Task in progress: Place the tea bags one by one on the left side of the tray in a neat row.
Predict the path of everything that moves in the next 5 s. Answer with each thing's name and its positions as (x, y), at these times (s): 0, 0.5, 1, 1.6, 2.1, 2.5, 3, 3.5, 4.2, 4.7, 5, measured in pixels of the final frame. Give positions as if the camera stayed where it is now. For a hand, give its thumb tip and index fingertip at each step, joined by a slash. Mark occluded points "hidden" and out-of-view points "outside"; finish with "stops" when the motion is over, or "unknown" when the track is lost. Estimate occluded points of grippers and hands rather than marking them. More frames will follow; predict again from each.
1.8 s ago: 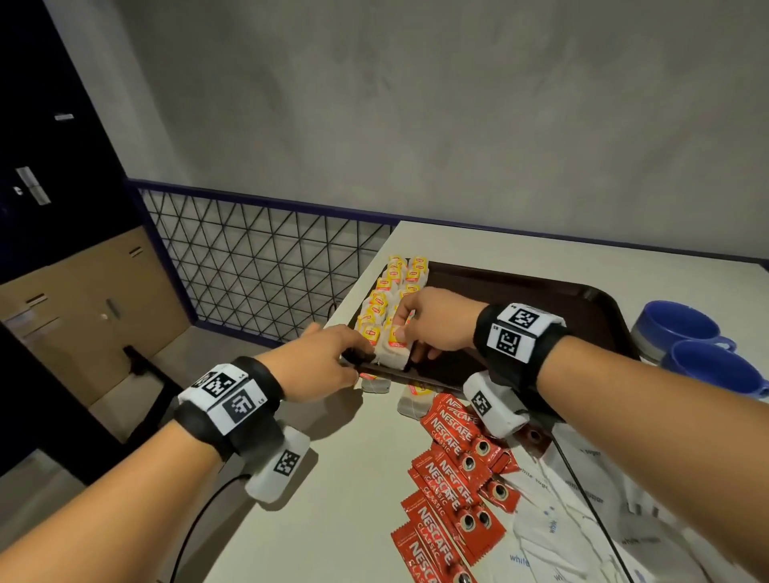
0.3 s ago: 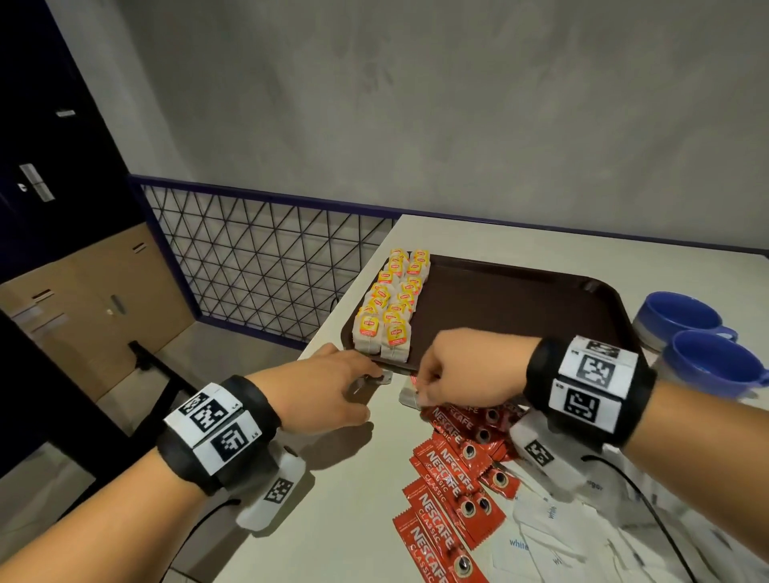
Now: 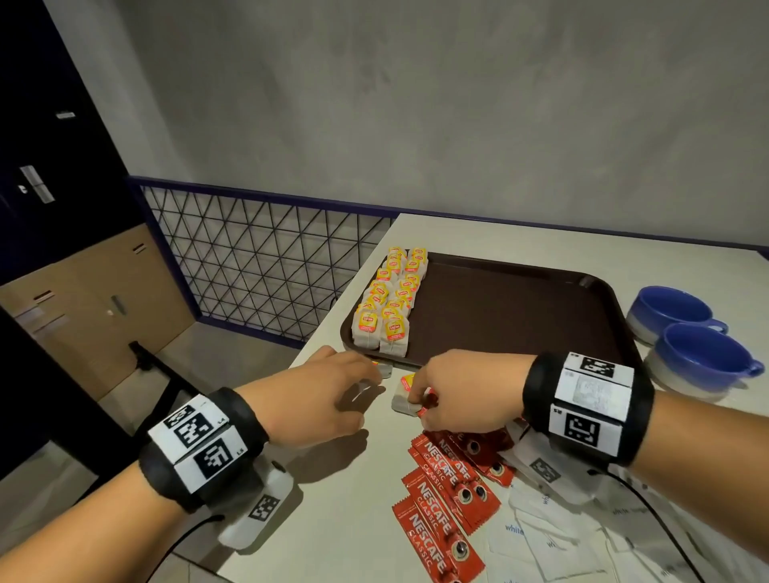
tea bag with yellow tag: (406, 394) (409, 393) (409, 393) (403, 404) (398, 423) (397, 423) (393, 376) (411, 365) (377, 343) (393, 341) (404, 340)
tea bag with yellow tag: (381, 370) (381, 370) (380, 387) (371, 423) (361, 438) (358, 444) stops
left hand: (365, 416)/(386, 376) (368, 409)/(383, 357) (361, 417)/(382, 390) (358, 425)/(374, 415) (357, 413)/(371, 399) (352, 425)/(372, 405) (387, 356)/(389, 356) (405, 335)/(400, 348) (353, 322)/(361, 330) (374, 309)/(370, 329) (382, 312)/(383, 325)
right hand: (422, 414)/(422, 410) (423, 374)/(431, 365) (428, 373)/(432, 367) (405, 389)/(408, 398) (394, 410)/(408, 397) (396, 410)/(390, 397) (399, 362)/(400, 337) (447, 354)/(442, 331) (483, 335)/(473, 319) (446, 407)/(444, 396) (438, 418)/(436, 406)

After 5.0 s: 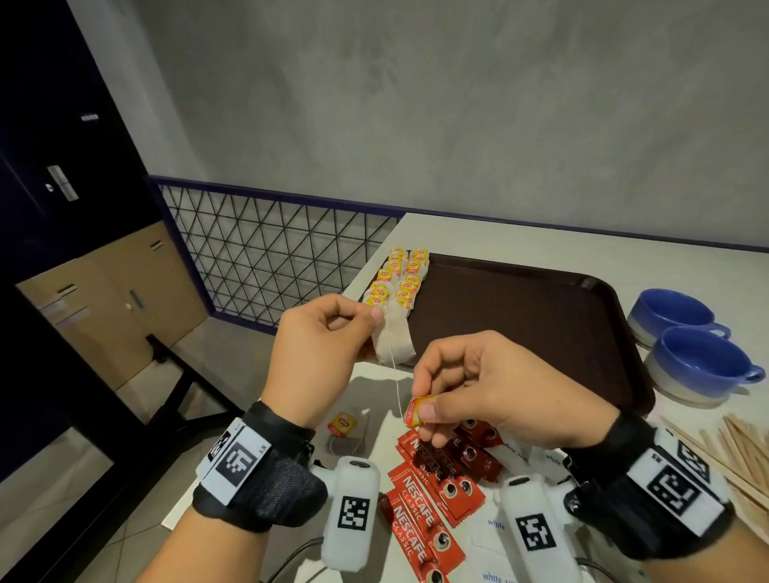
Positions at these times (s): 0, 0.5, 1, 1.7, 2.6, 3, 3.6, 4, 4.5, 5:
tea bag with yellow tag: (393, 335) (423, 366) (444, 382) (426, 378) (373, 361) (375, 353) (396, 347) (395, 355) (362, 334) (359, 327)
left hand: (372, 308)/(373, 321) (419, 337)/(415, 345) (435, 359)/(432, 367) (422, 343)/(429, 352) (369, 345)/(377, 342) (373, 338)/(379, 336) (390, 349)/(395, 354) (386, 336)/(399, 336) (363, 339)/(357, 329) (348, 359)/(350, 331)
right hand: (420, 411)/(419, 399) (444, 371)/(439, 363) (459, 337)/(447, 324) (439, 352)/(434, 336) (393, 334)/(386, 327) (401, 347)/(394, 320) (410, 323)/(402, 310) (408, 332)/(400, 312) (366, 312)/(362, 308) (361, 312)/(361, 310)

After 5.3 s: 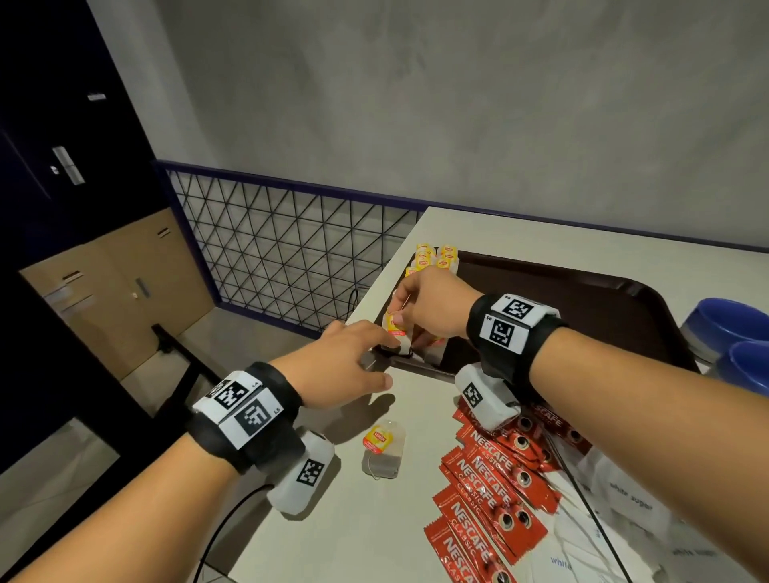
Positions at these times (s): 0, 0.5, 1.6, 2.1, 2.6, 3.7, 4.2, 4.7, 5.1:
tea bag with yellow tag: (382, 450) (382, 450) (382, 450) (386, 458) (386, 443) (427, 441) (443, 386) (481, 415) (474, 371)
left hand: (392, 376)/(403, 341) (398, 383)/(406, 346) (389, 377)/(399, 357) (388, 453)/(391, 434) (383, 428)/(378, 398) (429, 484)/(428, 415) (429, 392)/(433, 376) (478, 381)/(477, 389) (458, 370)/(437, 349)
right hand: (395, 318)/(393, 315) (417, 303)/(419, 309) (429, 369)/(424, 372) (414, 408)/(409, 406) (401, 424)/(389, 397) (441, 415)/(443, 413) (501, 387)/(491, 369) (581, 334)/(565, 316) (599, 381)/(576, 341)

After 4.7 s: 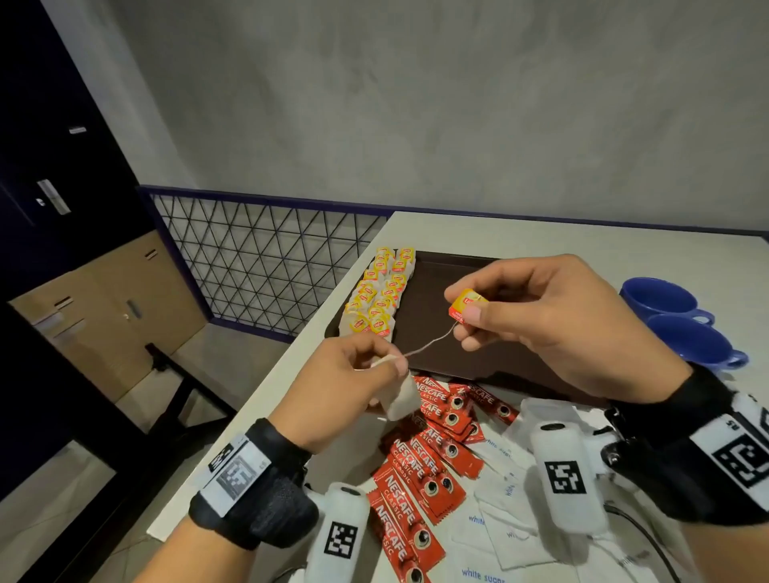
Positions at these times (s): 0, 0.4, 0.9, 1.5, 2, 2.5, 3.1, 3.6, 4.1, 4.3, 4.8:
tea bag with yellow tag: (399, 392) (388, 353) (374, 329) (389, 320) (406, 360) (428, 378) (426, 358) (425, 352) (432, 347) (435, 339) (429, 356)
left hand: (402, 364)/(401, 371) (380, 355)/(364, 338) (352, 312)/(359, 321) (372, 294)/(376, 306) (402, 335)/(406, 344) (426, 356)/(424, 363) (413, 336)/(418, 347) (409, 320)/(425, 328) (426, 325)/(422, 326) (436, 352)/(427, 324) (430, 376)/(436, 350)
right hand: (465, 313)/(450, 299) (472, 350)/(454, 318) (470, 342)/(446, 308) (431, 379)/(421, 360) (445, 344)/(431, 328) (453, 322)/(440, 314) (441, 321)/(434, 311) (440, 333)/(441, 321) (450, 320)/(446, 304) (454, 312)/(448, 292) (457, 308)/(437, 300)

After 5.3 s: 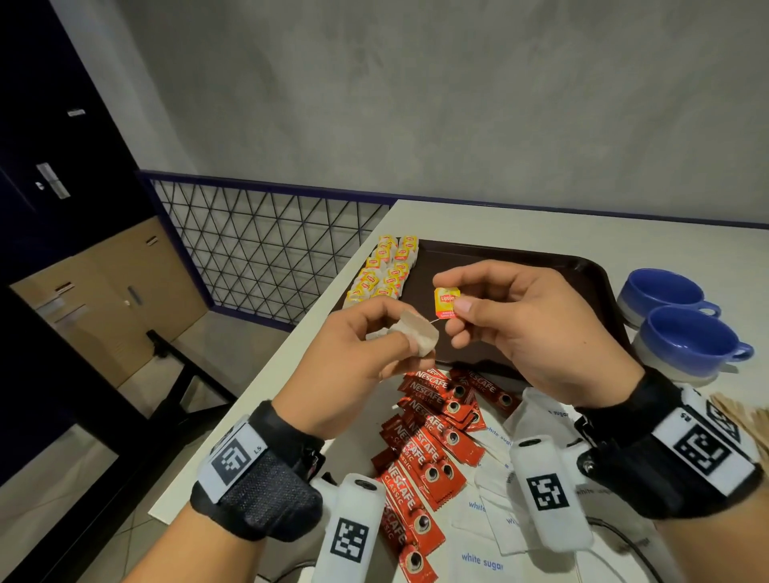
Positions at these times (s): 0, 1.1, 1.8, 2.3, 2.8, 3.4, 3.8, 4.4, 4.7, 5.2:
tea bag with yellow tag: (415, 333) (401, 330) (398, 332) (397, 333) (399, 331) (419, 357) (433, 360) (422, 345) (427, 336) (430, 339)
left hand: (414, 347)/(424, 333) (406, 338)/(416, 331) (403, 337)/(410, 337) (402, 341)/(415, 340) (406, 333)/(413, 333) (424, 352)/(430, 345) (429, 346)/(428, 353) (413, 324)/(419, 344) (419, 332)/(424, 332) (425, 353)/(417, 332)
right hand: (461, 303)/(438, 282) (452, 324)/(428, 307) (457, 321)/(443, 296) (460, 310)/(451, 280) (460, 323)/(442, 328) (463, 326)/(448, 304) (457, 314)/(452, 292) (436, 337)/(427, 320) (451, 318)/(432, 309) (431, 316)/(431, 318)

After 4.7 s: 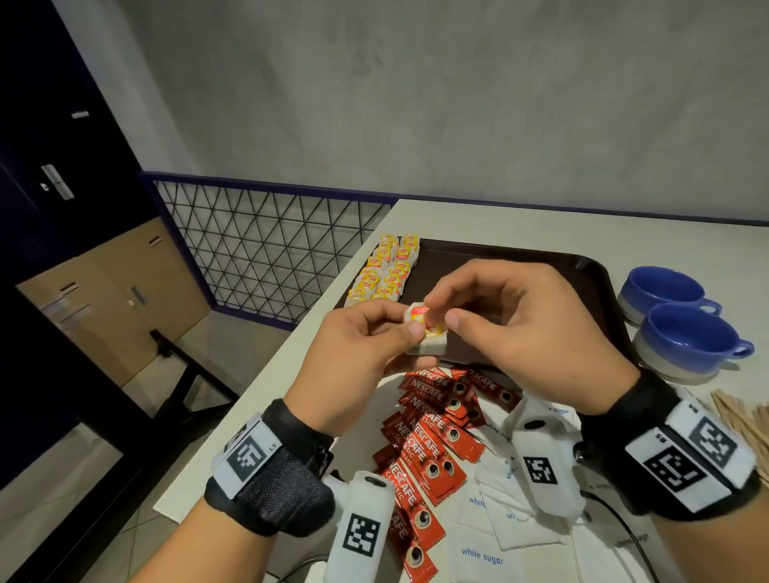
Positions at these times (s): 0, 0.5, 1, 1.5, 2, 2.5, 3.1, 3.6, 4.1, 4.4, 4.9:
tea bag with yellow tag: (427, 333) (430, 336) (371, 329) (375, 340) (382, 345) (374, 345) (334, 317) (352, 360) (353, 363) (355, 338) (378, 317)
left hand: (419, 329)/(424, 329) (425, 350)/(417, 329) (365, 346)/(371, 328) (370, 323)/(378, 340) (377, 327)/(386, 341) (373, 327)/(380, 324) (325, 301)/(322, 305) (352, 339)/(346, 326) (370, 345)/(358, 345) (352, 316)/(350, 320) (358, 294)/(362, 297)
right hand: (450, 315)/(431, 306) (430, 314)/(431, 315) (385, 297)/(378, 297) (394, 311)/(397, 286) (397, 315)/(386, 302) (401, 295)/(392, 286) (421, 328)/(411, 313) (442, 320)/(425, 303) (475, 292)/(455, 276) (454, 338)/(433, 317) (405, 397)/(399, 379)

